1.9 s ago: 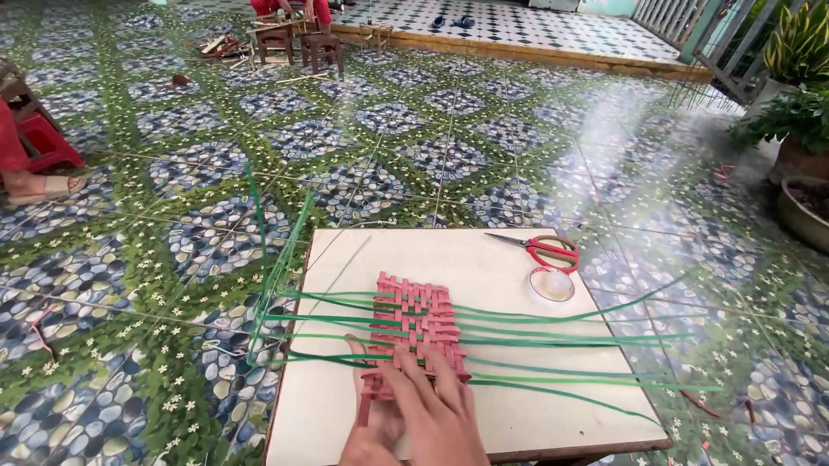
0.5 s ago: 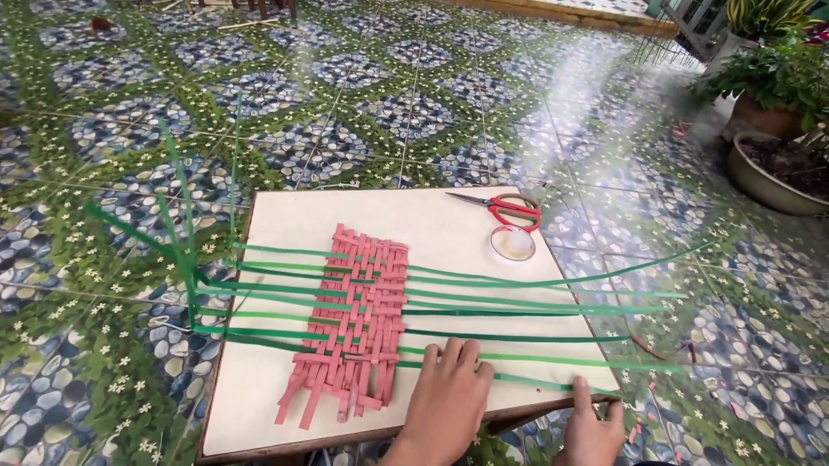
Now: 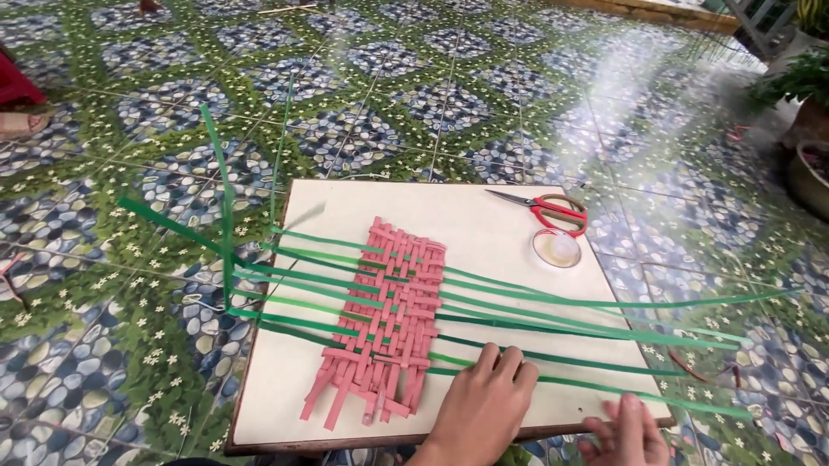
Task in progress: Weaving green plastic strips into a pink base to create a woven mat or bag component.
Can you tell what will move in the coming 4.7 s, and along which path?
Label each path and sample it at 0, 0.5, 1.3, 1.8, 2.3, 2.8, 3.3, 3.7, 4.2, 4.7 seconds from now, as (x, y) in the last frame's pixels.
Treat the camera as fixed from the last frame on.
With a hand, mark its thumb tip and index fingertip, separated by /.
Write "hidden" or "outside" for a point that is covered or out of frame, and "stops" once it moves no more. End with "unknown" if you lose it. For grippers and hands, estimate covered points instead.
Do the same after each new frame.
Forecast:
dark green plastic strip: (544, 379) (478, 366) (448, 363) (398, 354) (407, 355) (414, 353) (418, 355) (420, 355) (420, 358) (448, 369)
left hand: (512, 392)/(519, 381) (434, 392)/(443, 353) (426, 423)/(423, 371) (417, 417)/(418, 373) (422, 406)/(421, 361) (422, 399)/(420, 360) (416, 400)/(418, 368) (429, 427)/(421, 357) (417, 414)/(416, 369) (414, 425)/(413, 412)
right hand: (629, 395)/(627, 403) (608, 343)/(587, 344) (543, 308)/(510, 301) (422, 359)/(427, 381) (423, 356)/(440, 372) (427, 354)/(445, 369) (425, 357)/(446, 363) (429, 359)/(447, 364) (426, 360)/(448, 368) (457, 348)/(467, 357)

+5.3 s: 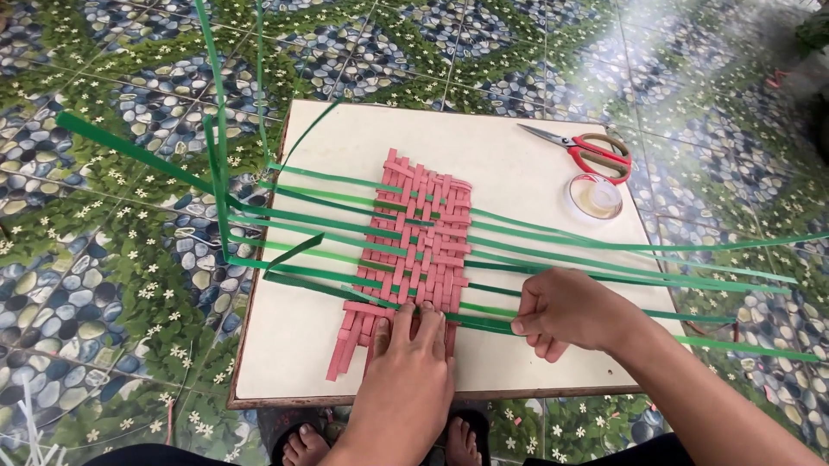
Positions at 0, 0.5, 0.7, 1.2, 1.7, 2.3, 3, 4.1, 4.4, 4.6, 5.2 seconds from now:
dark green plastic strip: (482, 325) (480, 323) (481, 323) (498, 312) (501, 315) (509, 310) stops
light green plastic strip: (487, 309) (487, 309) (487, 309) (487, 309) (487, 309) (487, 309) (487, 309) (516, 290) (518, 289) (514, 287) (508, 291)
left hand: (454, 369)/(430, 340) (451, 367)/(436, 319) (450, 365)/(438, 320) (452, 339)/(439, 328) (481, 348)/(475, 305) (483, 348)/(472, 308) (477, 355)/(470, 308) (492, 353)/(471, 303) (491, 357)/(469, 305) (491, 358)/(470, 305) (492, 364)/(470, 308)
right hand: (515, 328)/(530, 331) (512, 327)/(527, 334) (509, 329)/(524, 336) (536, 317)/(541, 330) (519, 317)/(528, 283) (552, 307)/(549, 306) (647, 349)/(628, 357) (818, 287)/(748, 269) (746, 245)/(674, 229) (729, 229)/(662, 232) (608, 226)/(580, 232)

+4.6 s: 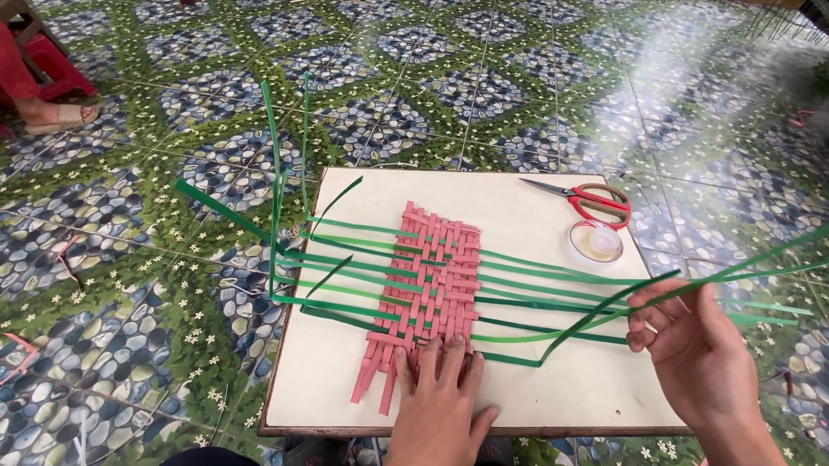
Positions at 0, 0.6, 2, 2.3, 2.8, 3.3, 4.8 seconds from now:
left hand: (497, 410)/(476, 357) (498, 415)/(476, 359) (442, 367)/(455, 325) (445, 371)/(455, 335) (444, 374)/(453, 336) (447, 373)/(457, 334) (437, 368)/(451, 337)
right hand: (708, 283)/(647, 287) (597, 281)/(574, 287) (478, 337)/(489, 349) (477, 341)/(488, 351) (510, 314)/(521, 328) (569, 349)/(562, 359) (551, 350)/(577, 356)

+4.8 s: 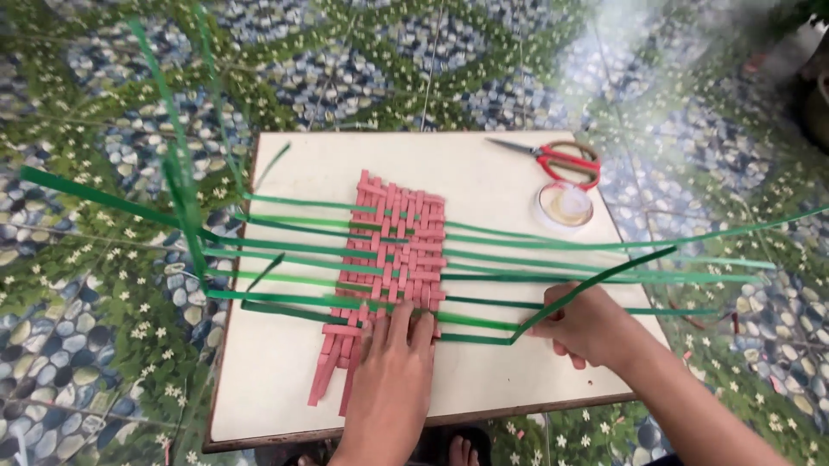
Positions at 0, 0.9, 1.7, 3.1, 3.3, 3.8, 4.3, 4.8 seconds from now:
light green plastic strip: (477, 322) (490, 309) (491, 312) (498, 312) stops
dark green plastic strip: (483, 302) (483, 302) (483, 302) (483, 302) (483, 302) (483, 302) (483, 302) (504, 294)
left hand: (410, 357)/(424, 323) (440, 342)/(452, 317) (473, 368)/(471, 316) stops
right hand: (531, 327)/(559, 333) (532, 308)/(536, 315) (546, 318)/(552, 307) (624, 314)/(619, 333) (552, 323)/(581, 318) (556, 308)/(555, 325) (590, 325)/(590, 324) (667, 276)/(659, 254)

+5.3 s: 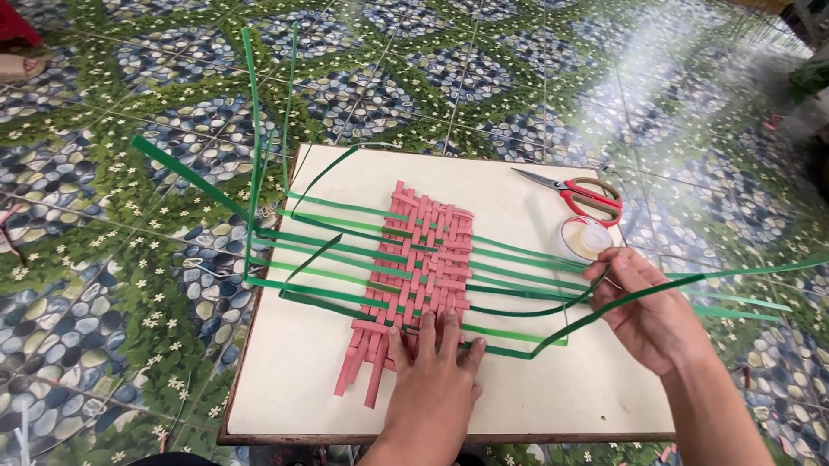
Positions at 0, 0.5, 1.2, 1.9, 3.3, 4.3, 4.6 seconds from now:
dark green plastic strip: (512, 313) (509, 316) (504, 330) (510, 305) stops
left hand: (477, 388)/(480, 340) (477, 388)/(466, 344) (441, 386)/(460, 336) (444, 373)/(457, 332) (395, 297)/(412, 311) (415, 301)/(422, 301) (404, 324)/(424, 306)
right hand: (615, 258)/(601, 262) (520, 276)/(523, 287) (534, 249)/(522, 256) (556, 257)/(538, 273) (562, 241)/(551, 282) (536, 248)/(541, 285) (524, 266)/(521, 294)

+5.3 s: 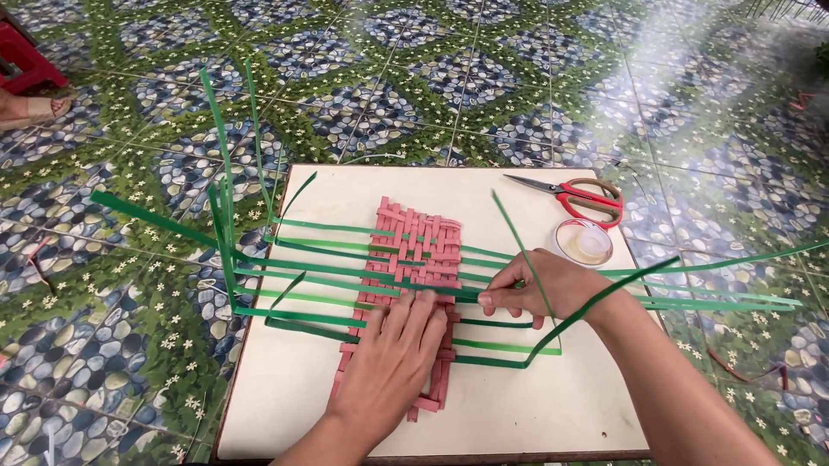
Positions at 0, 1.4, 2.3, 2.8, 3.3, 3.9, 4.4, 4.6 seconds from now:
dark green plastic strip: (497, 324) (482, 315) (500, 320) (495, 320) (494, 323) (502, 313) stops
left hand: (418, 339)/(433, 315) (420, 357)/(449, 307) (415, 363)/(447, 313) (410, 393)/(443, 318) (419, 366)/(444, 317) (429, 357)/(449, 314) (435, 337)/(465, 309) (437, 346)/(455, 322)
right hand: (477, 301)/(488, 319) (476, 314)/(491, 327) (542, 316)/(540, 321) (532, 326)/(537, 327) (532, 326)/(543, 327) (561, 317)/(554, 322) (563, 316)/(547, 322) (565, 312)/(542, 315)

